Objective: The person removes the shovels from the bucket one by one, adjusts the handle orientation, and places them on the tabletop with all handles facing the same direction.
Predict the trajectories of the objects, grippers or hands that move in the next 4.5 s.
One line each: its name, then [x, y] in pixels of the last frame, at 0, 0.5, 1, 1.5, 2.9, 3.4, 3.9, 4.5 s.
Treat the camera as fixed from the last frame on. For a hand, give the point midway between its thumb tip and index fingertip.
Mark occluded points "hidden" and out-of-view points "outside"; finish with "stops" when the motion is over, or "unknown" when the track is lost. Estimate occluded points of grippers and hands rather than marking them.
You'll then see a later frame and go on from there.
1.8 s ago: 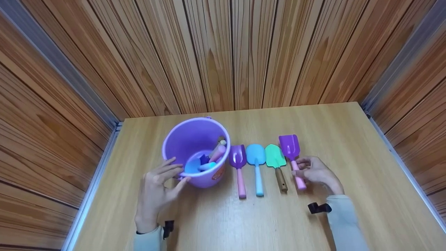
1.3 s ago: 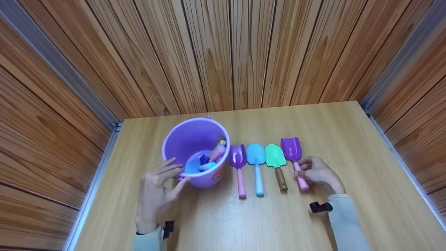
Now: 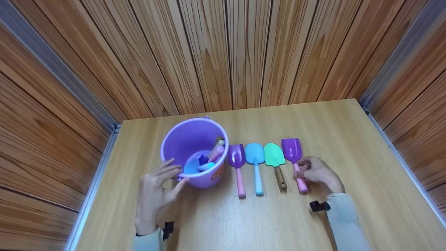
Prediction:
dark blue pointed shovel with wooden handle: [203, 160] [203, 160] [203, 160] [203, 160] hidden hidden [202, 157] [203, 139]
right hand: [299, 170] [299, 169] [289, 150] [255, 132] [211, 157] [209, 155] [208, 149] [209, 145]

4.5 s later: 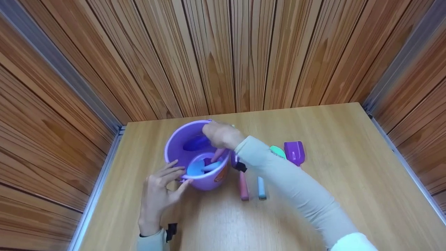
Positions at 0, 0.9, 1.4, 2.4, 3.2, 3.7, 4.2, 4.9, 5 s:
dark blue pointed shovel with wooden handle: [206, 141] [240, 132] [271, 139] [308, 156] [317, 159] [317, 161] [318, 163] stops
right hand: [213, 147] [248, 136] [278, 145] [312, 160] [321, 163] [321, 165] [322, 166] stops

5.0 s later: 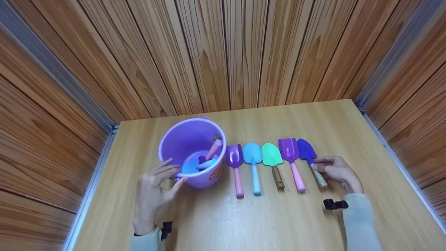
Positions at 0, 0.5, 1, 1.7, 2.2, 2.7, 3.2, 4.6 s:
purple pointed shovel with pink handle: [210, 155] [210, 155] [210, 155] [210, 155] [210, 155] [206, 158] [204, 161] [210, 131]
right hand: [315, 165] [316, 167] [317, 162] [260, 128] [220, 133] [205, 156] [207, 158] [221, 133]

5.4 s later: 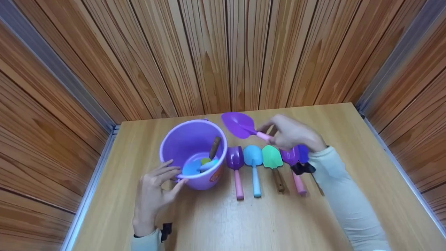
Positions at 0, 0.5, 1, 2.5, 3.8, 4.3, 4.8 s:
purple pointed shovel with pink handle: [254, 132] [294, 138] [306, 146] [331, 160] [333, 163] [327, 159] [327, 159]
right hand: [266, 139] [300, 144] [312, 153] [336, 165] [335, 167] [317, 144] [271, 130]

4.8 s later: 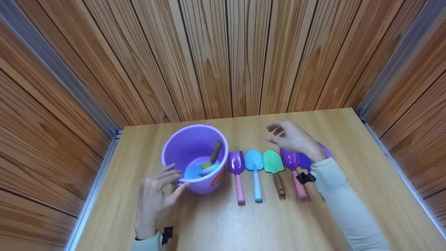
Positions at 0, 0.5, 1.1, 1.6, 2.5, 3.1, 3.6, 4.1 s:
yellow shovel with brown wooden handle: [212, 162] [212, 162] [212, 162] [210, 160] [210, 154] [208, 143] [224, 133] [252, 133]
right hand: [271, 134] [232, 128] [208, 150] [210, 160] [210, 157] [219, 140] [239, 140] [265, 142]

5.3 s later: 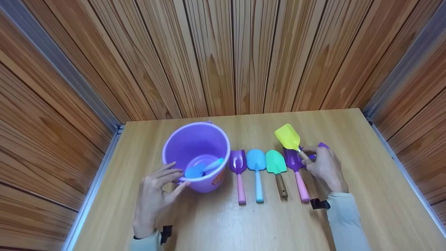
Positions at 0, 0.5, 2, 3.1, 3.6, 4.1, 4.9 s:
yellow shovel with brown wooden handle: [299, 150] [312, 148] [355, 166] [355, 167] [355, 167] [352, 158] [352, 158]
right hand: [307, 157] [317, 158] [361, 176] [360, 176] [359, 173] [330, 149] [231, 133]

